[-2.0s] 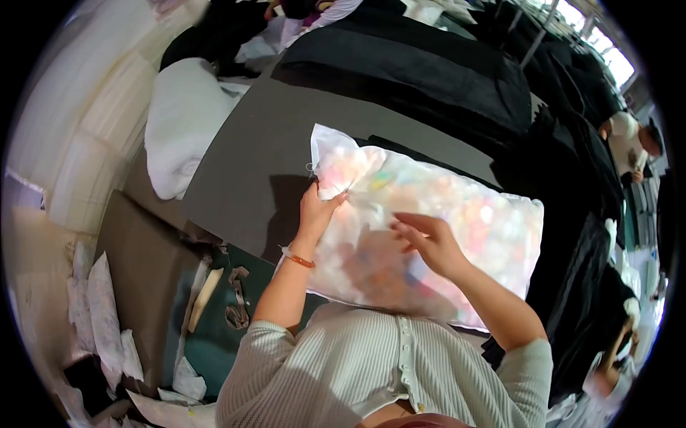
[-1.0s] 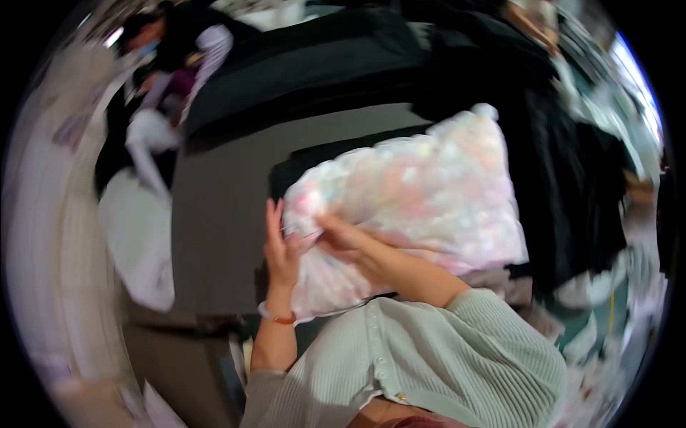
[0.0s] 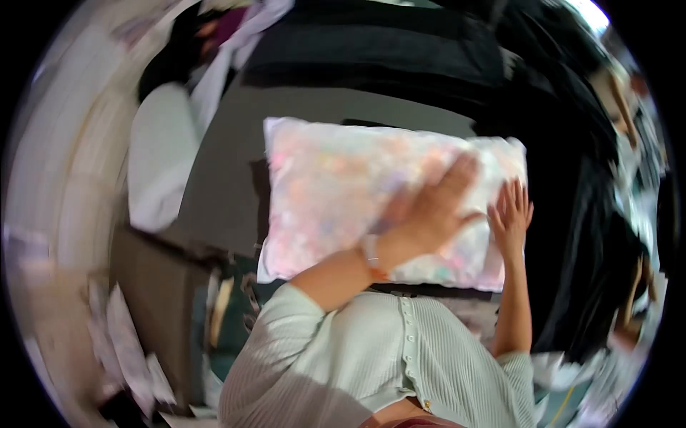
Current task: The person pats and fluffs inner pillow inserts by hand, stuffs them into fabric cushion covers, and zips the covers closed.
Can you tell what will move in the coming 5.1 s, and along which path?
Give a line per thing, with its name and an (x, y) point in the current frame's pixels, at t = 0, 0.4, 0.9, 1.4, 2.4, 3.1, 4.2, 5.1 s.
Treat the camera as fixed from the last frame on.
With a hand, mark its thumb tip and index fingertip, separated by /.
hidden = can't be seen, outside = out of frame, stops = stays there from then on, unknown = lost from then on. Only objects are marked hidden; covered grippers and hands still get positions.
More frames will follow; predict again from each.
white pillow insert with multicolored filling: (391, 203) (376, 198) (435, 206) (434, 197) (414, 188) (419, 197) (482, 244) (413, 201)
black fabric cushion cover: (375, 124) (375, 124) (375, 124) (375, 124) (375, 124) (375, 124) (391, 203) (424, 126)
left hand: (466, 206)/(462, 156) (445, 181)/(436, 147) (436, 215)/(430, 180) (428, 187)/(432, 152) (401, 180)/(402, 150) (281, 164)/(295, 167) (393, 177)/(396, 165) (413, 113)/(418, 105)
right hand: (492, 204)/(503, 182) (462, 200)/(467, 175) (445, 230)/(455, 203) (461, 192)/(464, 161) (428, 191)/(434, 158) (507, 173)/(522, 155) (533, 247)/(540, 240) (419, 150)/(447, 146)

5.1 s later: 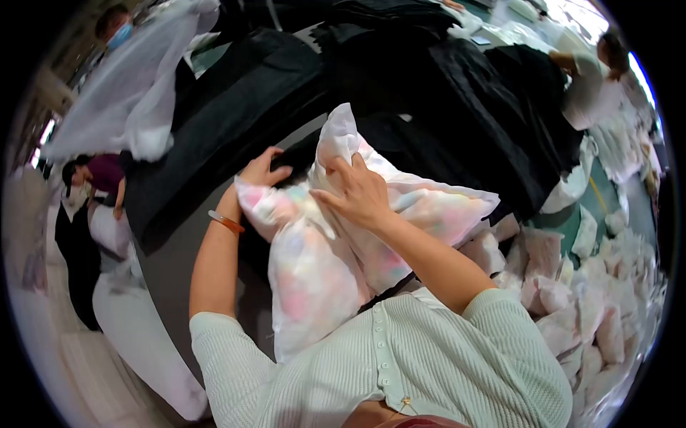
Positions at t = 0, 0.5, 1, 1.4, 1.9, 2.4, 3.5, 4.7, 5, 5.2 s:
white pillow insert with multicolored filling: (348, 235) (371, 219) (373, 228) (364, 232) (346, 248) (331, 265) (332, 250) (347, 219) (387, 199) (404, 187)
black fabric cushion cover: (300, 160) (399, 131) (347, 156) (337, 157) (313, 179) (287, 196) (290, 192) (312, 169) (314, 158) (314, 158)
left hand: (283, 166)/(280, 155) (362, 110)/(347, 115) (391, 164)/(385, 164) (344, 181)/(339, 174) (207, 246)/(225, 245) (272, 267)/(274, 253) (261, 256)/(256, 263) (259, 247)/(254, 245) (370, 240)/(370, 213) (449, 224)/(455, 181)
right hand: (316, 196)/(331, 170) (368, 164)/(375, 133) (368, 159)/(376, 136) (358, 142)/(364, 131) (366, 164)/(358, 148) (283, 241)/(279, 217) (261, 233)/(251, 217) (400, 203)/(389, 197) (471, 176)/(467, 177) (459, 170)/(446, 173)

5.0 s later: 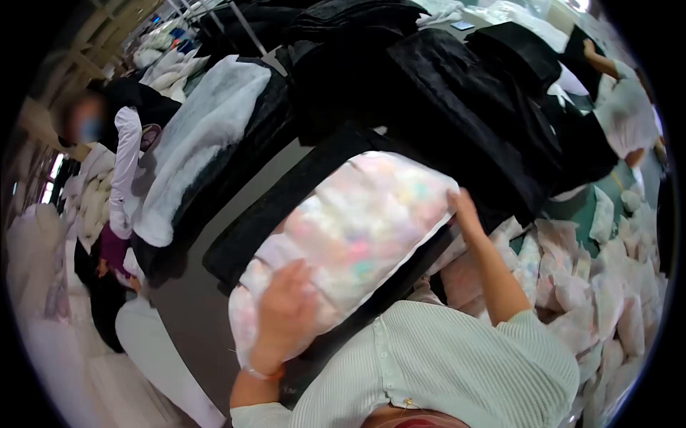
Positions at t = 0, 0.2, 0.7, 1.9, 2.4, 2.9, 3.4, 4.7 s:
white pillow insert with multicolored filling: (338, 241) (357, 224) (377, 169) (338, 212) (321, 219) (300, 271) (251, 277) (265, 315)
black fabric cushion cover: (289, 193) (289, 193) (365, 223) (378, 222) (372, 245) (373, 287) (361, 253) (342, 281)
left hand: (313, 292)/(306, 267) (418, 256)/(419, 209) (363, 172)/(356, 129) (403, 227)/(409, 222) (388, 211)/(396, 207) (335, 326)/(334, 323) (312, 279)/(303, 271) (283, 347)/(273, 346)
right hand: (450, 191)/(448, 191) (433, 188)/(421, 191) (366, 218)/(361, 214) (396, 239)/(392, 228) (400, 210)/(397, 201) (366, 257)/(354, 247) (303, 243)/(288, 232) (264, 325)/(257, 314)

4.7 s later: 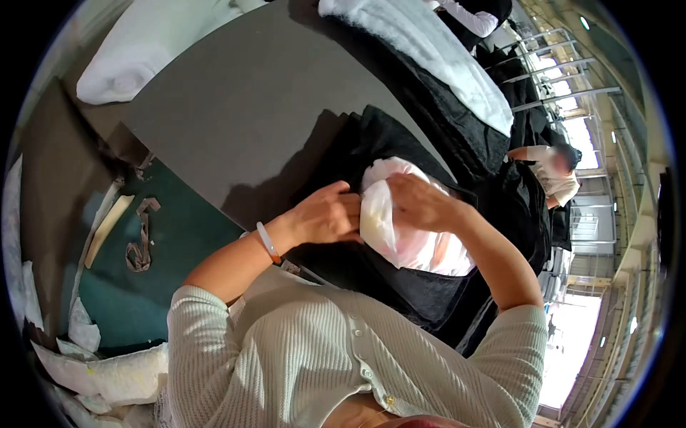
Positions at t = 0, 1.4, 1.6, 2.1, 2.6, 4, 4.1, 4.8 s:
white pillow insert with multicolored filling: (413, 225) (400, 225) (400, 236) (436, 270) stops
black fabric cushion cover: (391, 262) (392, 229) (399, 231) (391, 220) (396, 208) (417, 247) (418, 244) (433, 265)
left hand: (362, 241)/(354, 224) (394, 209)/(373, 194) (385, 214)/(368, 197) (390, 196)/(387, 193) (380, 202)/(376, 199) (395, 209)/(388, 209) (388, 204)/(381, 204) (420, 254)/(426, 247)
right hand: (387, 216)/(382, 196) (362, 241)/(354, 228) (413, 225)/(412, 210) (404, 186)/(407, 192) (383, 208)/(390, 207) (396, 216)/(401, 216) (398, 220)/(404, 218) (437, 258)/(452, 243)

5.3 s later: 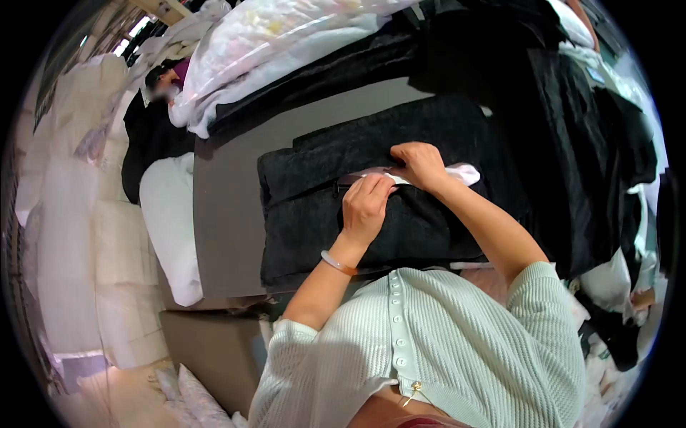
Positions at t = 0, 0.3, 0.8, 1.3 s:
black fabric cushion cover: (381, 198) (367, 189) (368, 182) (383, 185)
left hand: (392, 189)/(391, 185) (388, 170)/(383, 164) (375, 159)/(374, 161) (366, 179)/(359, 180)
right hand: (392, 170)/(398, 159) (388, 147)/(395, 144) (368, 153)/(390, 158) (393, 168)/(415, 173)

